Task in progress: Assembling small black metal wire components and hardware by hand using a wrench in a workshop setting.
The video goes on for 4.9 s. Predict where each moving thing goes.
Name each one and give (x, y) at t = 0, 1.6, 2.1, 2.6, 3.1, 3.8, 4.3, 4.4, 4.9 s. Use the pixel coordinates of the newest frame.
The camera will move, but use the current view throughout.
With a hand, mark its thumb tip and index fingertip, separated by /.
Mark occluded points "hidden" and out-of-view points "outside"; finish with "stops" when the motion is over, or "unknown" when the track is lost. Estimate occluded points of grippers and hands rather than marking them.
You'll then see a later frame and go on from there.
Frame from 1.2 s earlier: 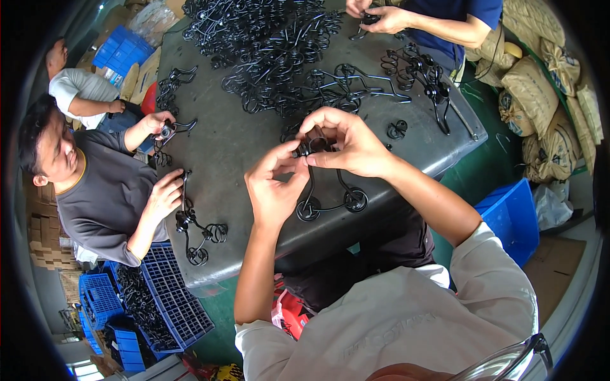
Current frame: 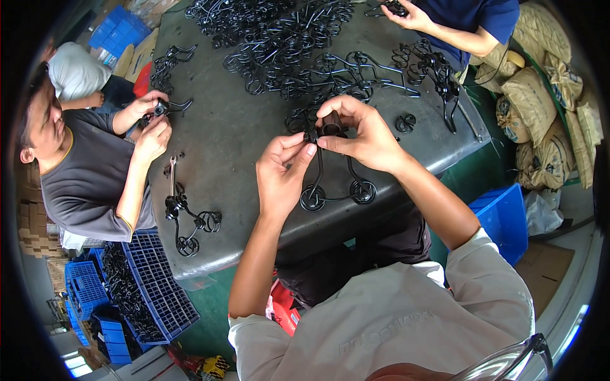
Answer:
black wire saddle frame with springs and clamp: (334, 167) (334, 168) (333, 169) (334, 170) (332, 168) (327, 166) (329, 168) (331, 170) (332, 182)
left hand: (312, 146)/(303, 135) (318, 165)/(304, 153) (314, 167)/(308, 154) (320, 163)/(306, 157) (324, 156)/(303, 156) (319, 155)/(300, 158) (316, 161)/(298, 161) (318, 166)/(300, 166) (318, 182)/(299, 182)
right hand: (321, 144)/(320, 118) (333, 162)/(321, 136) (332, 164)/(319, 136) (331, 164)/(319, 133) (329, 166)/(327, 131) (338, 176)/(349, 147) (342, 191)/(351, 164) (343, 193)/(351, 172) (342, 206)/(349, 188)

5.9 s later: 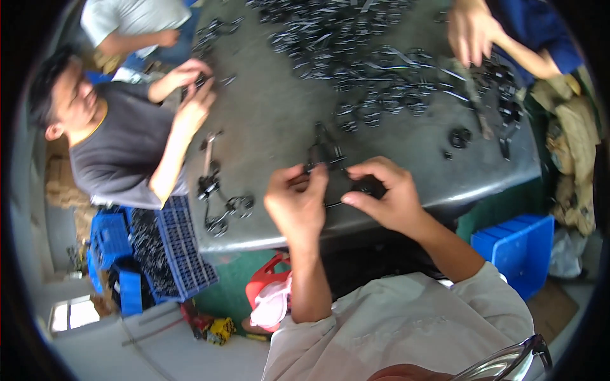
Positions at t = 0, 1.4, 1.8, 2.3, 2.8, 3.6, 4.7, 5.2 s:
small black clamp plate: (457, 140) (457, 140) (455, 139) (449, 140) (397, 158) (394, 156) (353, 150) (349, 152)
left hand: (319, 164)/(305, 169) (306, 161)/(299, 167) (306, 161)/(300, 167) (308, 158)/(302, 165) (312, 158)/(308, 165) (318, 157)/(311, 164) stops
right hand: (348, 200)/(358, 174) (467, 140)/(465, 121) (456, 138)/(451, 123) (454, 132)/(451, 126) (401, 166)/(398, 154) (401, 166)/(390, 146) (362, 151)/(360, 147) (359, 154)/(353, 153)

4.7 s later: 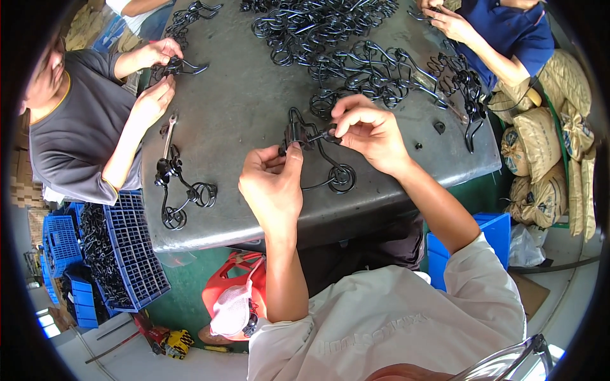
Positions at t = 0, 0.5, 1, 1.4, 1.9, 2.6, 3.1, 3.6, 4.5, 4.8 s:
small black clamp plate: (333, 133) (326, 137) (323, 138) (324, 136) (326, 136) (314, 139) (313, 141) (317, 140) (315, 137) (312, 137)
right hand: (336, 139)/(337, 133) (332, 143)/(328, 139) (331, 147)/(324, 139) (328, 147)/(323, 128) (328, 145)/(324, 124) (318, 150)/(318, 132) (325, 146)/(314, 127) (325, 149)/(320, 132) stops

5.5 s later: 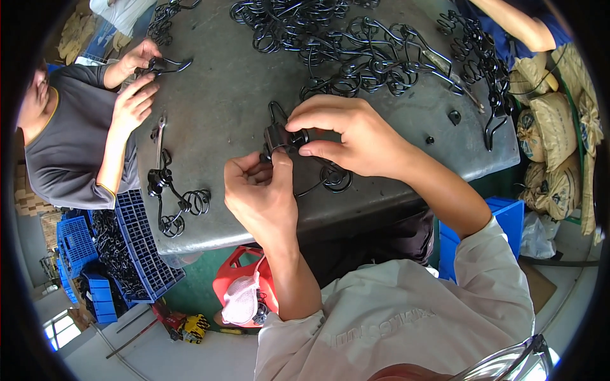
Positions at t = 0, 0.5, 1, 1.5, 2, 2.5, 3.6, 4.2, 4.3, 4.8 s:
black wire saddle frame with springs and clamp: (299, 160) (299, 160) (298, 161) (297, 162) (293, 161) (286, 161) (266, 159) (288, 159) stops
small black clamp plate: (299, 139) (296, 137) (296, 143) (297, 140) (291, 135) (282, 134) (272, 131) hidden hidden hidden
left hand: (277, 148)/(264, 159) (273, 149)/(266, 158) (276, 148)/(264, 159) (273, 149)/(261, 159) (270, 146)/(256, 160) (262, 140)/(250, 157) (244, 130)/(242, 141) (270, 138)/(258, 137) (269, 139)/(258, 138) (274, 142)/(264, 138)
right hand: (308, 153)/(292, 126) (305, 149)/(303, 129) (308, 153)/(308, 136) (306, 150)/(311, 135) (302, 145)/(306, 131) (294, 136)/(295, 128) (283, 124)/(280, 120) (313, 145)/(316, 140) (312, 149)/(316, 143) (311, 143)/(316, 141)

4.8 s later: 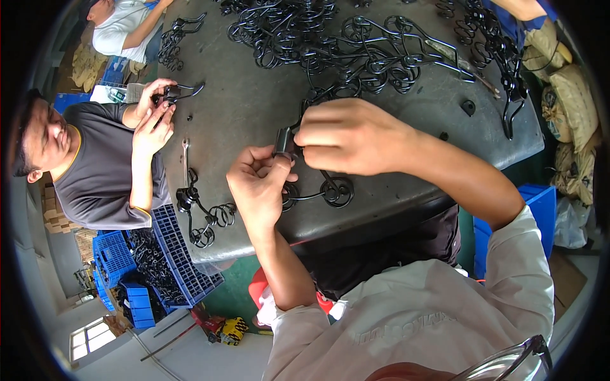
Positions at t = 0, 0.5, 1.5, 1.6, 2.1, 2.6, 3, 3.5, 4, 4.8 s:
black wire saddle frame with springs and clamp: (304, 170) (305, 166) (312, 160) (313, 160) (310, 153) (314, 151) (314, 152) (313, 148) stops
left hand: (287, 154)/(278, 151) (282, 150)/(283, 150) (286, 138)/(275, 144) (285, 136)/(275, 142) (280, 131)/(277, 140) (283, 129)/(288, 140) (287, 130)/(283, 139) (284, 124)/(275, 134) (288, 125)/(280, 133) (290, 125)/(282, 134)
right hand: (320, 153)/(323, 151) (325, 133)/(310, 139) (345, 194)/(339, 191) (344, 193)/(339, 190) (351, 168)/(343, 167) (332, 123)/(325, 123) (336, 115)/(325, 116) (332, 127)/(335, 130) (332, 117)/(328, 121) (336, 114)/(324, 113)

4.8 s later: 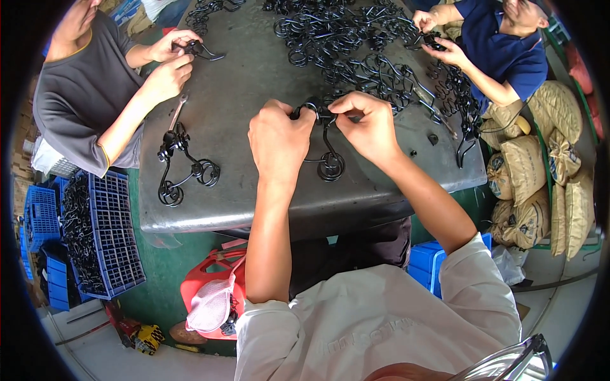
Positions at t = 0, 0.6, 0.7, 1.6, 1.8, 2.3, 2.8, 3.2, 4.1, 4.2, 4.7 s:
black wire saddle frame with springs and clamp: (316, 136) (315, 138) (315, 138) (313, 136) (312, 136) (304, 135) (297, 140) (299, 137) (299, 151) stops
left hand: (304, 110)/(289, 118) (302, 109)/(288, 120) (302, 109)/(288, 120) (301, 112)/(285, 119) (300, 111)/(283, 119) (294, 113)/(277, 119) (289, 115)/(274, 122) (290, 114)/(273, 122) (293, 127)/(277, 130) (291, 130)/(276, 132) (279, 134)/(270, 135)
right hand: (339, 116)/(333, 111) (331, 124)/(323, 107) (330, 122)/(325, 107) (325, 128)/(327, 111) (322, 127)/(322, 111) (329, 124)/(325, 104) (321, 140)/(314, 110) (326, 135)/(314, 106) (314, 146)/(314, 128) (314, 146)/(315, 131) (322, 140)/(318, 128)

